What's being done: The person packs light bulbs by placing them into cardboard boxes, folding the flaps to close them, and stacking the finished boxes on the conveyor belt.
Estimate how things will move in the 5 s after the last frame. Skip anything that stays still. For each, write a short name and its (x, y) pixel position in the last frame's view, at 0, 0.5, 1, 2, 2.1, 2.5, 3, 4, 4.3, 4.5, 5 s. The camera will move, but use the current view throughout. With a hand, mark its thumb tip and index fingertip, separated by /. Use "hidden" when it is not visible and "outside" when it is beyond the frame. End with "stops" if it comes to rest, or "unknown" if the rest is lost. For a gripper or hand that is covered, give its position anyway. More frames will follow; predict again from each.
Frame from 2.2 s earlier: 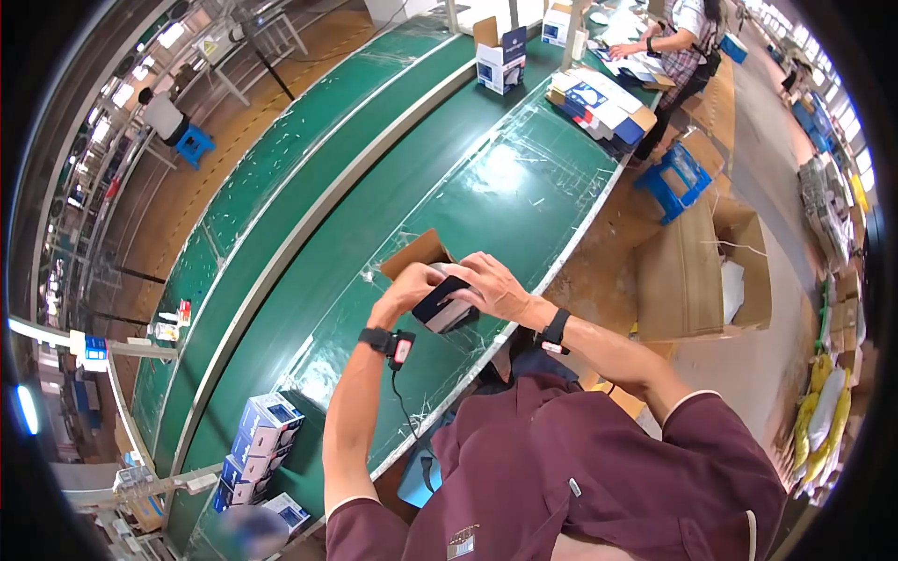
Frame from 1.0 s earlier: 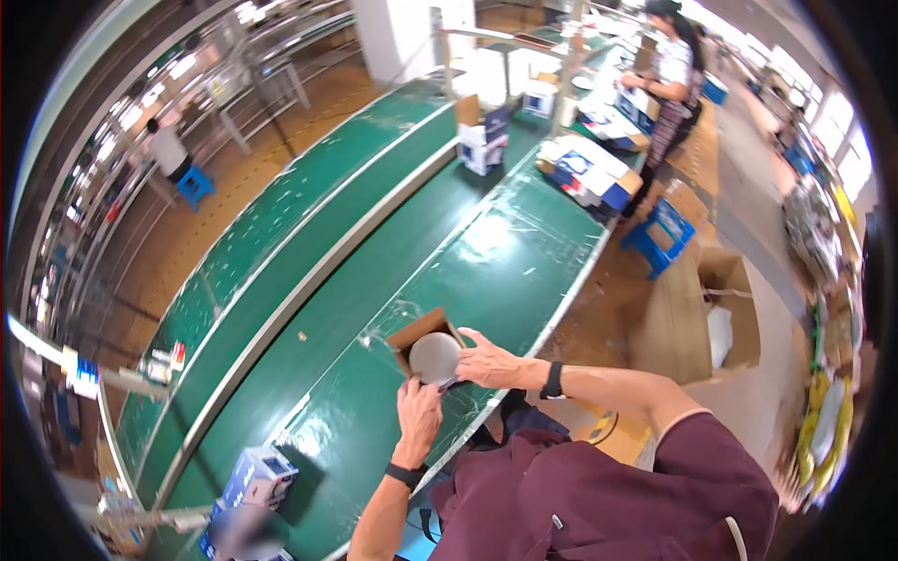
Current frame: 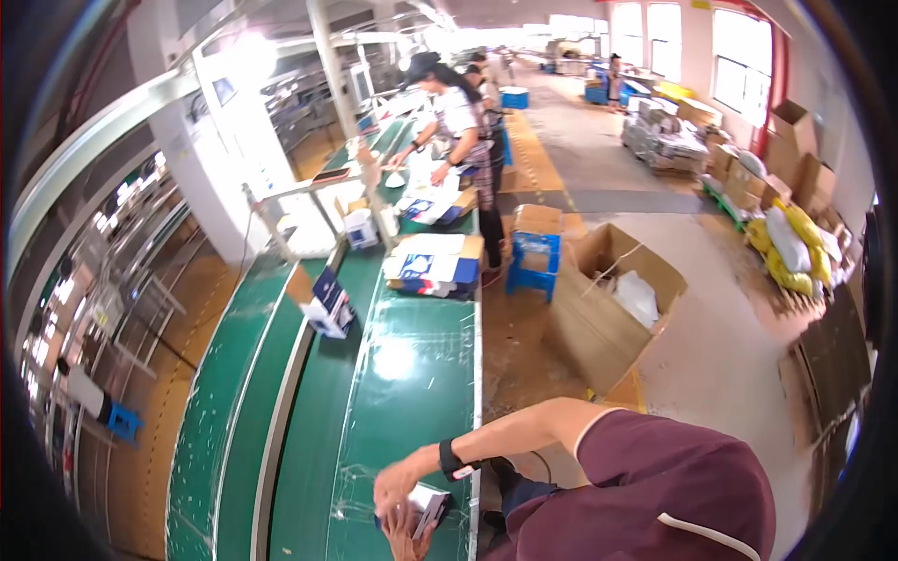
blue and white light bulb box: (420, 508) (405, 507) (409, 509) (414, 502) (411, 500) (394, 540) outside outside stops
blue and white light bulb box: (326, 304) (326, 304) (326, 304) (326, 304) (326, 304) (326, 304) (326, 304) (287, 376) (291, 366) (306, 393) (392, 452)
left hand: (422, 522)/(415, 507) (430, 520)/(407, 502) (425, 535)/(409, 521) (382, 513)/(371, 524) (381, 512)/(366, 523) (396, 522)/(371, 560) outside outside (345, 556)/outside (360, 488)/(306, 484) (401, 483)/(392, 485)
right hand: (384, 515)/(393, 512) (413, 515)/(393, 511) (421, 509)/(412, 513) (416, 500)/(405, 480) (414, 500)/(403, 480) (392, 511)/(398, 522) (366, 559)/(378, 556) (291, 371)/(285, 339) (286, 363)/(304, 363) (322, 376)/(323, 376) (380, 469)/(361, 467)

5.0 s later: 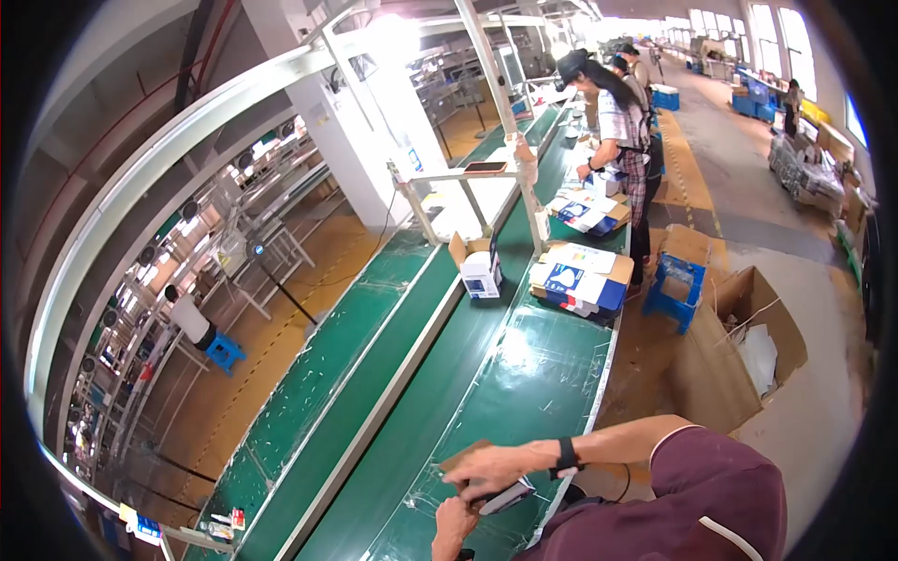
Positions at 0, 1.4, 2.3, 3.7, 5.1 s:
blue and white light bulb box: (490, 482) (491, 483) (517, 475) (529, 468) hidden
left hand: (484, 502)/(474, 501) (507, 490)/(510, 489) (490, 519)/(457, 495) (521, 527)/(515, 513) unknown
right hand: (471, 493)/(454, 485) (526, 501)/(501, 479) (496, 490)/(493, 487) (523, 487)/(515, 467) unknown

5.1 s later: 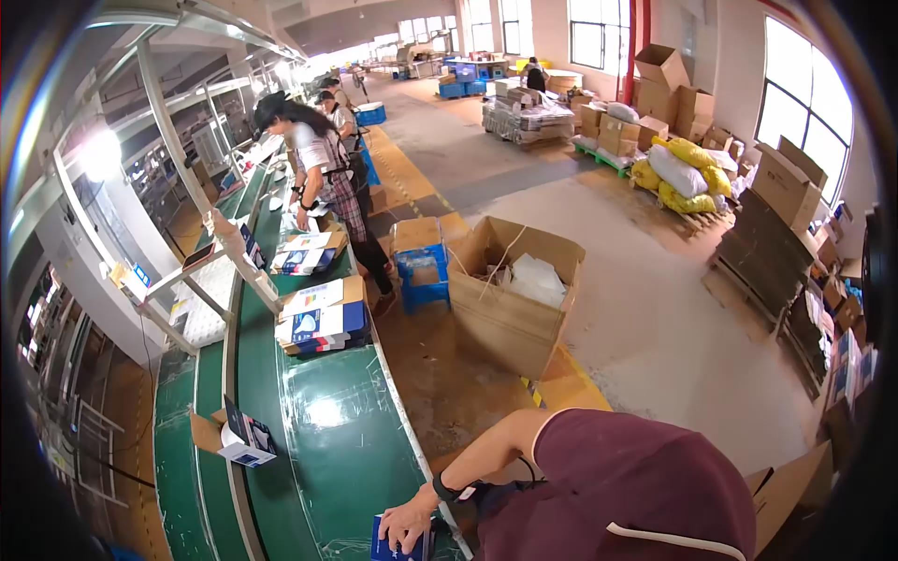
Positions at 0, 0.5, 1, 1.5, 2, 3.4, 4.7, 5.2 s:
blue and white light bulb box: hidden hidden (390, 527) (408, 535) outside hidden hidden hidden
blue and white light bulb box: (239, 438) (239, 438) (239, 438) (239, 438) (239, 438) (269, 485) (366, 538) (361, 542)

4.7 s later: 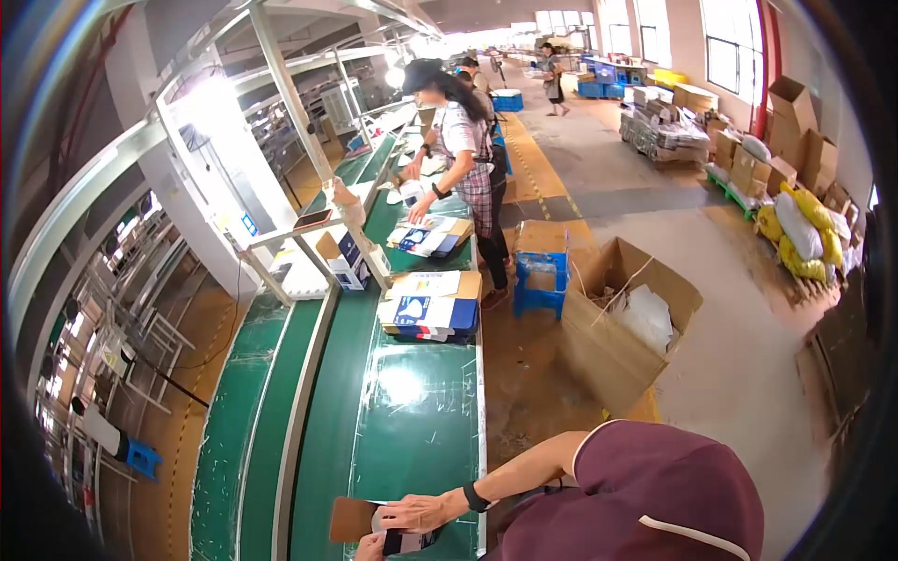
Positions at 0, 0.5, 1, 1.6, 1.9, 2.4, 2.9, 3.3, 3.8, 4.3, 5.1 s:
blue and white light bulb box: (397, 527) (390, 528) (391, 527) (399, 507) (400, 506) (389, 525) (392, 529) (407, 537) (429, 507) (424, 510) (424, 519)
left hand: (388, 531)/(396, 530) (389, 531)/(396, 527) (390, 524)/(395, 520) (410, 560)/(364, 552) (403, 548)/(397, 549) (422, 549)/(410, 539) (413, 557)/(408, 552) (434, 560)/(419, 543) (437, 547)/(410, 531) (440, 546)/(415, 534) (440, 555)/(410, 550)
right hand: (398, 533)/(387, 525) (406, 538)/(370, 525) (405, 527)/(372, 521) (367, 531)/(365, 528) (397, 558)/(379, 547) (431, 535)/(419, 535) (415, 536)/(406, 532) (409, 537)/(397, 508) (382, 522)/(384, 519) (417, 544)/(393, 543) (442, 528)/(418, 534)

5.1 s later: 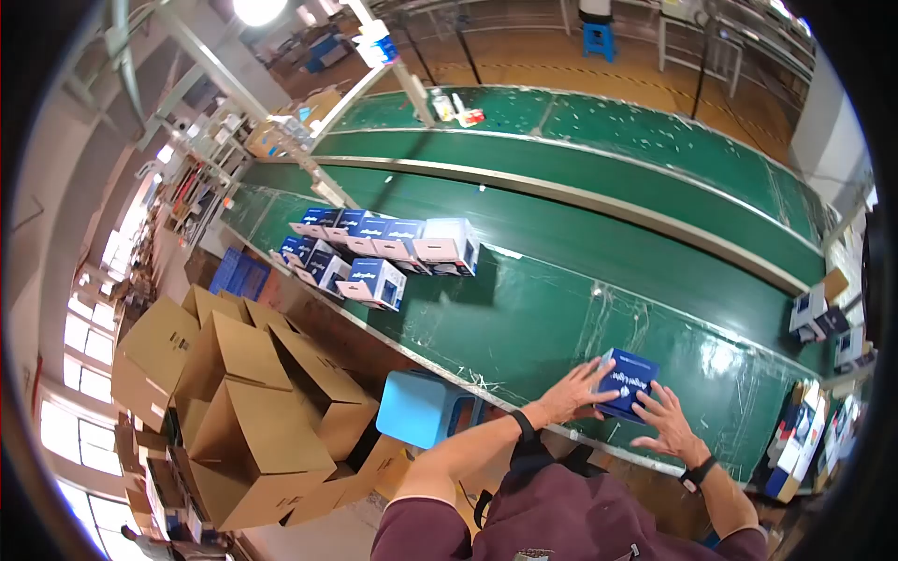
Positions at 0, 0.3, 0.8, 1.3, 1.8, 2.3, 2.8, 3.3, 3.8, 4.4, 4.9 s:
blue and white light bulb box: (626, 384) (633, 375) (629, 372) (570, 356) (423, 300) hidden hidden hidden hidden hidden hidden
blue and white light bulb box: (817, 311) (817, 311) (817, 311) (817, 311) (817, 311) (791, 303) (751, 291) (661, 395) (668, 388) (666, 394) (658, 383)
left hand: (599, 415)/(622, 393) (621, 392)/(618, 357) (638, 353)/(624, 328) (611, 355)/(578, 319) (436, 293)/(399, 269) (437, 276)/(398, 256) (667, 376)/(675, 321) (696, 407)/(686, 401) (703, 408)/(697, 414) (712, 423)/(723, 425) (674, 419)/(674, 412)
right hand: (634, 435)/(634, 404) (635, 402)/(650, 375) (638, 384)/(649, 368) (611, 363)/(595, 354) (615, 378)/(610, 383) (791, 289)/(811, 280) (805, 323)/(810, 314) (731, 394)/(740, 368) (703, 421)/(716, 406) (703, 440)/(721, 414) (688, 441)/(716, 424)

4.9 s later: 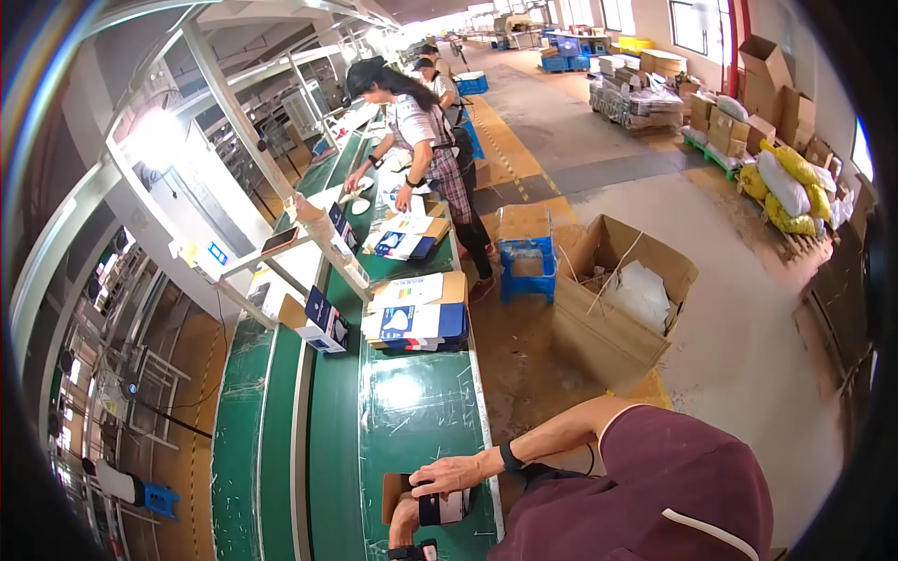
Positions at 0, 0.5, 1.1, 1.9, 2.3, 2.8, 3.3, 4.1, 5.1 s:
blue and white light bulb box: (429, 499) (424, 509) (434, 489) (435, 492) (451, 502) (456, 503) (467, 517) (459, 510) (452, 516)
left hand: (439, 503)/(436, 497) outside (448, 519)/(414, 510) (448, 516)/(443, 520) (459, 527)/(447, 524) (453, 534)/(438, 516) (468, 545)/(447, 515) (464, 537)/(442, 519) (437, 537)/(429, 550)
right hand: (443, 499)/(412, 494) (402, 507)/(400, 505) (445, 504)/(421, 497) (449, 500)/(439, 498) (430, 508)/(417, 491) (381, 499)/(364, 482) (445, 506)/(426, 494) (443, 522)/(413, 524) (438, 518)/(401, 505)

